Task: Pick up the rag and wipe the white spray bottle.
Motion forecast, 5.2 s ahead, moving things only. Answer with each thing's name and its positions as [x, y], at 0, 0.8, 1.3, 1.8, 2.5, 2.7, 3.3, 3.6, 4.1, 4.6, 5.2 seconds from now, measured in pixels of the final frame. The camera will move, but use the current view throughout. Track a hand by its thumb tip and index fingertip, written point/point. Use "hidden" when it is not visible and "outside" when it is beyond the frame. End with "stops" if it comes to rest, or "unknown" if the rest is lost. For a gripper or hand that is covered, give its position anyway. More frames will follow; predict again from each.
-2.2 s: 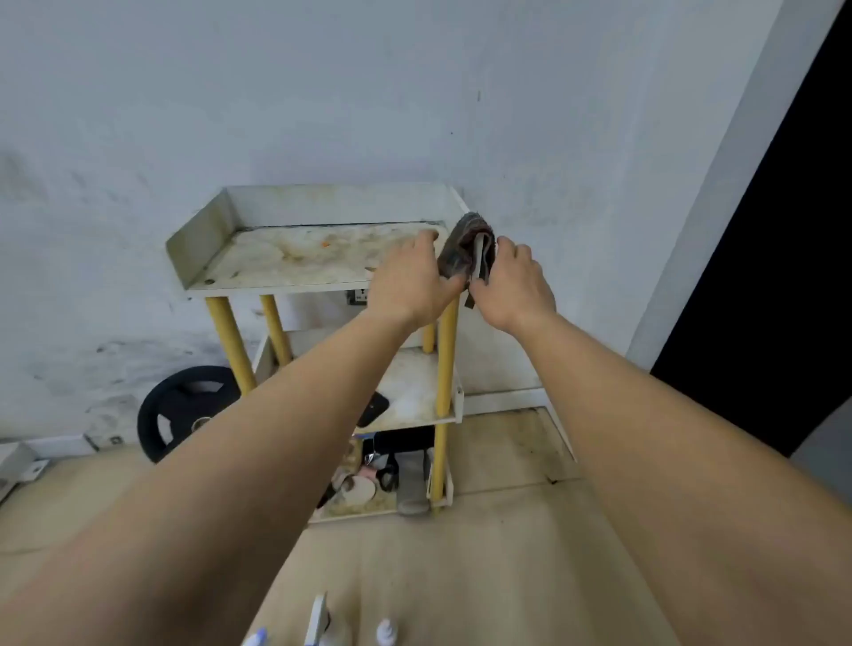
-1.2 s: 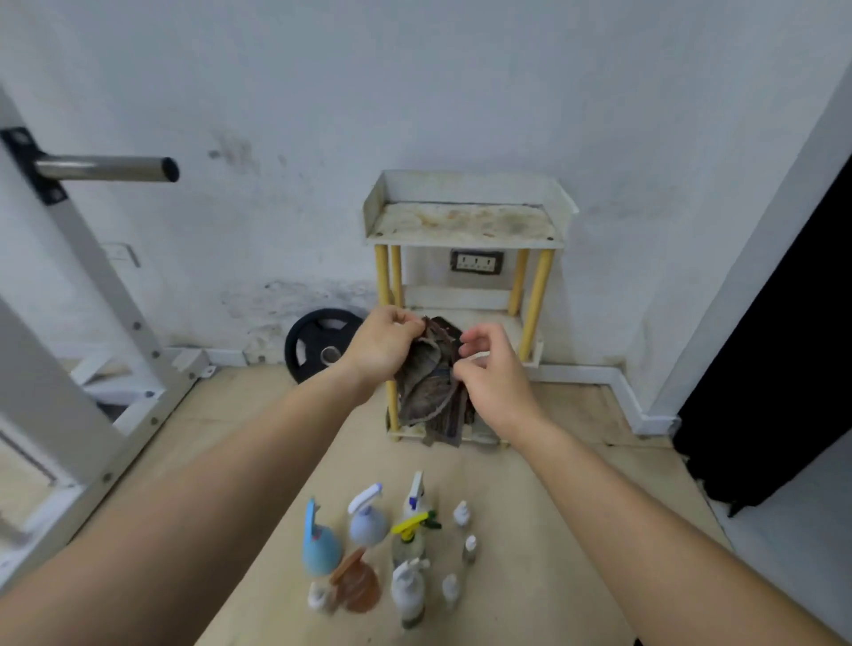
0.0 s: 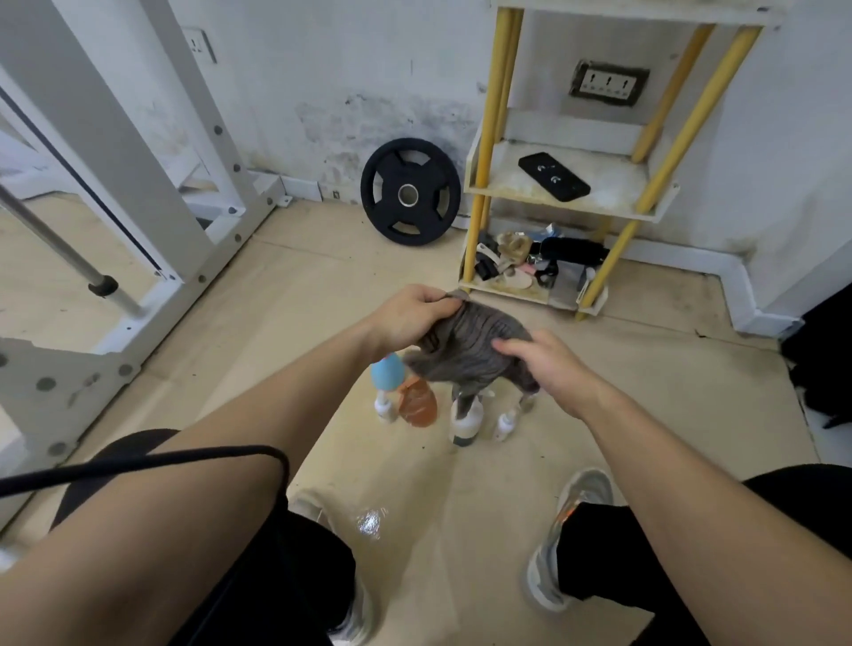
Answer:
grey-brown rag: [473, 346] [491, 412] [492, 441] [512, 458] [524, 432] [533, 360] [512, 253] [460, 242] [440, 267] [442, 279] [465, 269]
white spray bottle with teal label: [466, 420] [466, 420] [466, 420] [466, 420] [467, 394] [467, 352] [455, 277] [451, 289] [443, 305] [437, 297] [430, 277]
left hand: [457, 303]/[449, 331] [491, 394]/[492, 396] [498, 421]/[492, 419] [466, 416]/[455, 399] [475, 371]/[470, 361] [475, 309]/[461, 308] [450, 198]/[437, 219] [435, 198]/[424, 224] [436, 212]/[420, 239] [428, 215]/[419, 242] [405, 202]/[399, 224]
right hand: [488, 346]/[487, 356] [489, 423]/[495, 413] [495, 448]/[496, 419] [514, 449]/[515, 438] [529, 402]/[521, 413] [547, 328]/[534, 337] [520, 225]/[506, 213] [470, 243]/[460, 212] [447, 273]/[444, 237] [450, 294]/[454, 249] [467, 276]/[452, 281]

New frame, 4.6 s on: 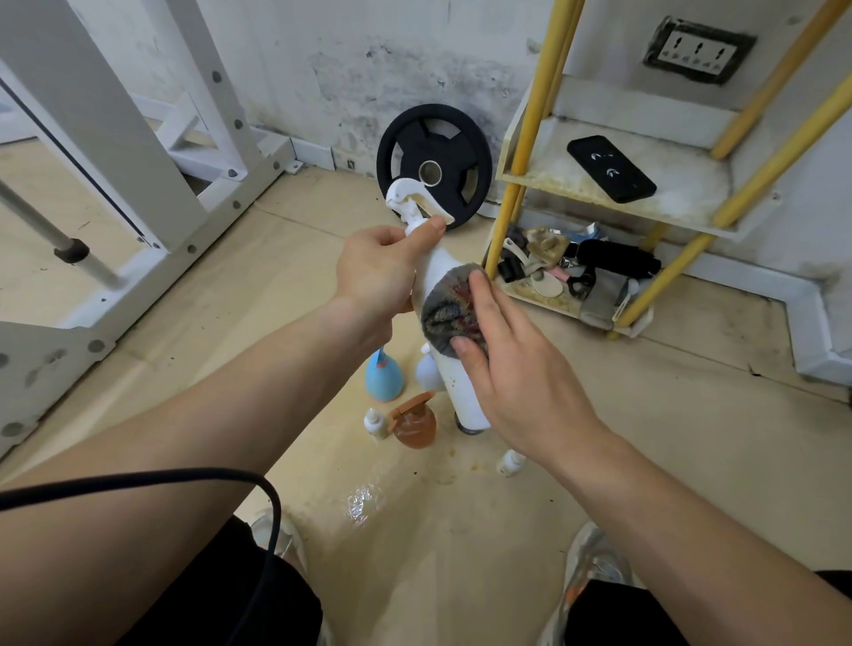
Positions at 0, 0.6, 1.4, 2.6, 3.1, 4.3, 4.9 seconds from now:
grey-brown rag: [453, 310] [486, 299] [490, 323] [498, 290] [469, 309] [510, 365] [488, 416]
white spray bottle with teal label: [446, 320] [438, 294] [440, 283] [471, 330] [472, 343] [448, 299] [465, 276]
left hand: [443, 216]/[427, 250] [412, 195]/[402, 224] [407, 206]/[403, 237] [466, 242]/[471, 261] [470, 249]/[471, 275] [422, 215]/[419, 239] [433, 204]/[454, 214]
right hand: [461, 335]/[474, 268] [488, 309]/[466, 314] [478, 344]/[494, 279] [488, 293]/[481, 281] [468, 325]/[478, 243] [479, 332]/[482, 324] [492, 339]/[467, 324]

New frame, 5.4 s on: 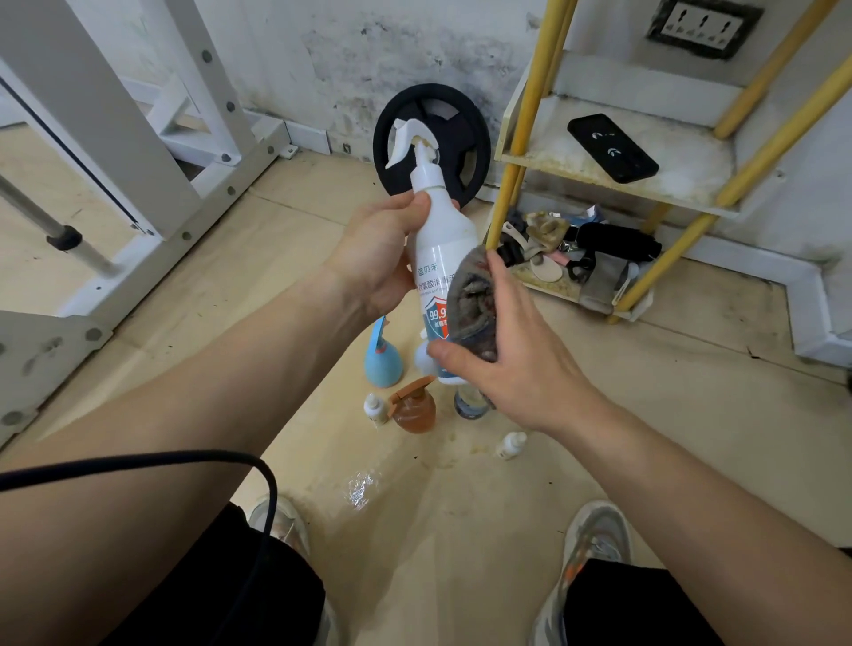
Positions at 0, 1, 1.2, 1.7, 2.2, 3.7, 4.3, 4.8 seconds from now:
grey-brown rag: [471, 305] [494, 286] [510, 327] [489, 319] [490, 312] [468, 309] [485, 297] [519, 343]
white spray bottle with teal label: [445, 266] [486, 325] [476, 310] [451, 262] [448, 263] [439, 253] [465, 296] [483, 281]
left hand: [430, 204]/[451, 207] [473, 252]/[477, 251] [458, 244]/[460, 241] [430, 201]/[430, 207] [433, 195]/[457, 205] [420, 198]/[429, 206] [459, 239]/[458, 249] [452, 222]/[458, 225]
right hand: [429, 338]/[479, 252] [488, 277]/[488, 264] [503, 283]/[487, 293] [452, 336]/[479, 273] [453, 308]/[463, 277] [466, 326]/[490, 259] [472, 301]/[501, 258] [491, 298]/[489, 280]

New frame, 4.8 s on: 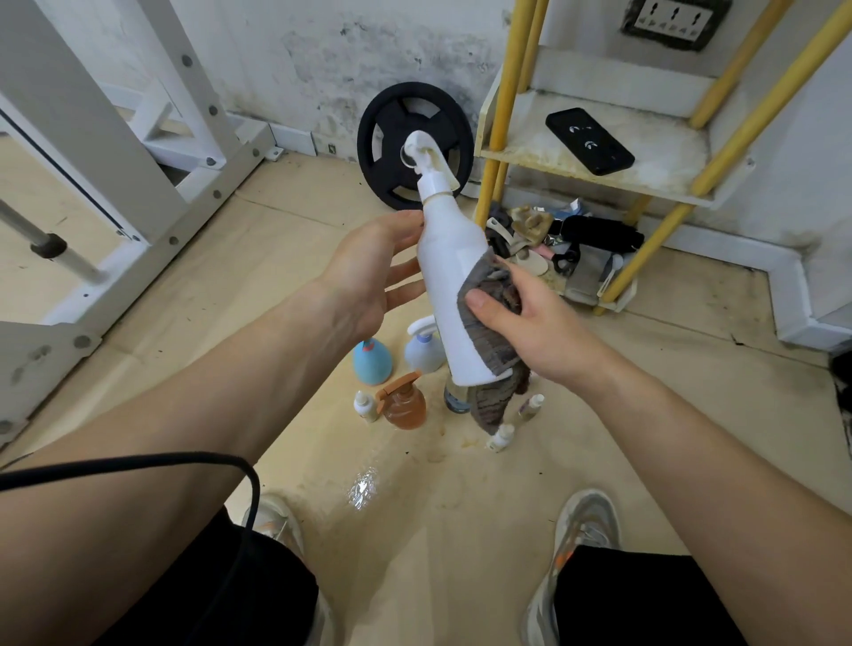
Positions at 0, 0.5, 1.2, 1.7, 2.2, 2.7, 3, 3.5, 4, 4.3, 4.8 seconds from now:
grey-brown rag: [493, 333] [496, 352] [446, 308] [460, 293] [505, 332] [517, 318] [506, 299] [504, 290] [514, 270] [498, 258] [496, 275]
white spray bottle with teal label: [455, 273] [444, 270] [421, 264] [444, 271] [478, 274] [483, 267] [476, 256] [481, 267] [485, 265] [466, 263] [469, 265]
left hand: [424, 217]/[432, 220] [421, 204]/[449, 211] [403, 215]/[414, 224] [442, 224]/[427, 232] [445, 243]/[448, 210] [456, 248]/[464, 261] [450, 252]/[460, 258] [453, 251]/[453, 252] [459, 262]/[469, 268] [471, 273]/[446, 259] [449, 267]/[459, 261]
right hand: [464, 290]/[462, 273] [472, 270]/[454, 282] [440, 326]/[464, 255] [444, 290]/[483, 236] [513, 226]/[474, 250] [531, 236]/[476, 243] [521, 232]/[495, 226] [522, 221]/[501, 216] [524, 222]/[511, 215] [489, 243]/[505, 210] [497, 241]/[506, 212]

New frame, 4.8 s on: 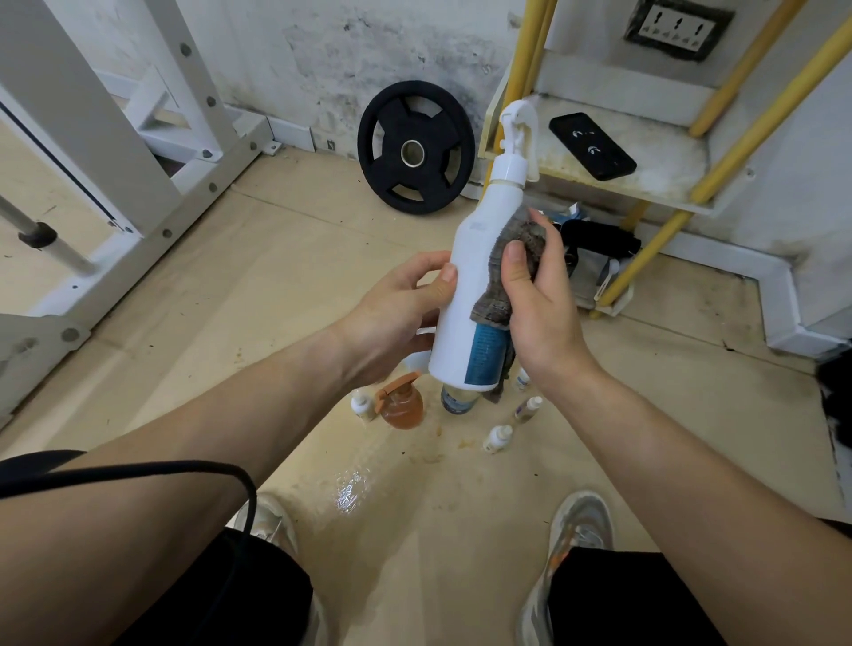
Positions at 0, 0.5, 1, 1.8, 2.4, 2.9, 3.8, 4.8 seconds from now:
grey-brown rag: [506, 277] [503, 270] [556, 257] [535, 261] [536, 259] [517, 292] [547, 284] [501, 295]
white spray bottle with teal label: [479, 266] [476, 263] [482, 288] [470, 329] [453, 322] [436, 343] [479, 363] [459, 329]
left hand: [460, 267]/[469, 262] [493, 275]/[468, 249] [496, 332]/[451, 273] [489, 297]/[476, 291] [492, 286]/[461, 285] [494, 306]/[459, 294] [481, 317]/[499, 320] [474, 293]/[441, 288]
right hand: [509, 243]/[517, 214] [507, 242]/[520, 205] [599, 201]/[578, 184] [513, 224]/[509, 214] [578, 201]/[527, 203] [502, 243]/[494, 220] [531, 229]/[514, 215] [492, 249]/[479, 218]

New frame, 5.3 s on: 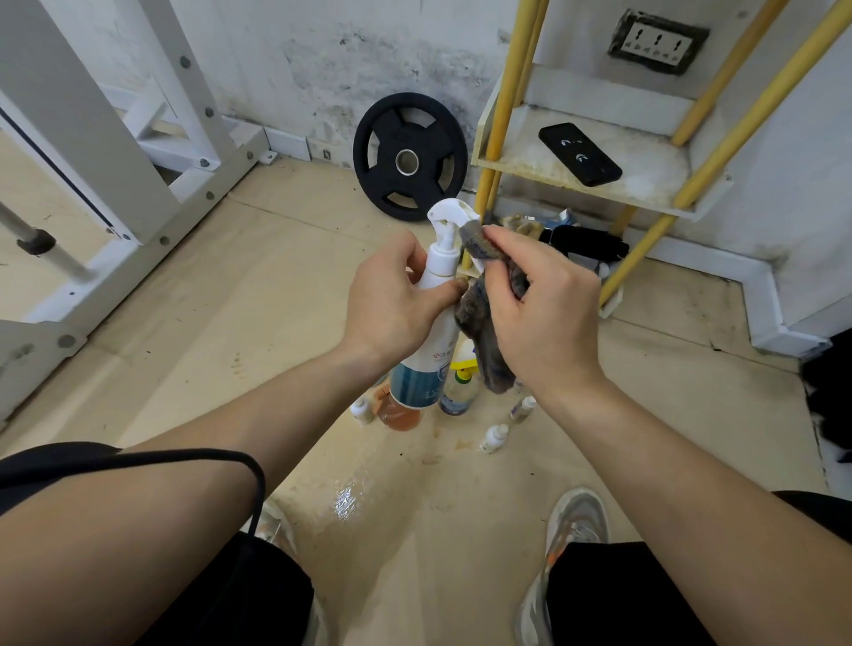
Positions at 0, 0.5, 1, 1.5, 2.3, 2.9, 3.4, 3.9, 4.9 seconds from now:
grey-brown rag: [486, 309] [492, 329] [486, 368] [534, 285] [631, 359] [639, 248] [634, 370] [647, 375] [557, 376]
white spray bottle with teal label: [431, 325] [408, 321] [422, 313] [503, 315] [573, 262] [571, 301] [571, 320] [569, 331] [560, 284]
left hand: [463, 281]/[422, 279] [446, 285]/[405, 279] [446, 273]/[408, 271] [503, 237]/[494, 252] [530, 255]/[522, 237] [594, 339]/[595, 274] [605, 366]/[598, 281] [604, 376]/[595, 304] [595, 288]/[579, 240]
right hand: [502, 256]/[491, 226] [497, 277]/[482, 260] [484, 311]/[468, 294] [531, 314]/[517, 273] [617, 257]/[633, 270] [609, 283]/[634, 232] [644, 256]/[614, 235] [633, 274]/[599, 252] [588, 337]/[572, 328]

